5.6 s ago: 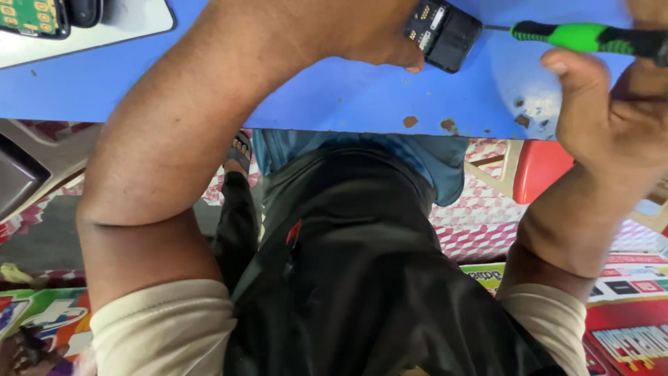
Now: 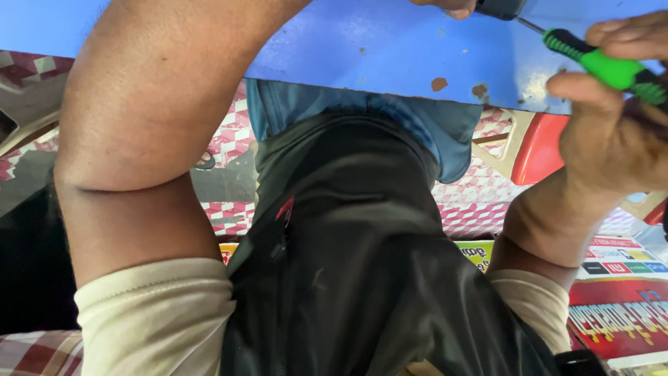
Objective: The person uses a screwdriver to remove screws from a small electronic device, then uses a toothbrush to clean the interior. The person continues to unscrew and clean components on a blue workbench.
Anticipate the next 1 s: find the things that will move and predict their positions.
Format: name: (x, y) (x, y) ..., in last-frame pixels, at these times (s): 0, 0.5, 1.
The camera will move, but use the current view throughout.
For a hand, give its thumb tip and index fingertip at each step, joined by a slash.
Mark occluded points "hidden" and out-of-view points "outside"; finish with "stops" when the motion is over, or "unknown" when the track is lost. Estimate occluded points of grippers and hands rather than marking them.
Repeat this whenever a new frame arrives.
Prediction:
green and black screwdriver: (605, 67) (593, 64) (582, 51)
right hand: (586, 61)/(587, 64) (556, 66)/(605, 51) (545, 20)/(633, 11)

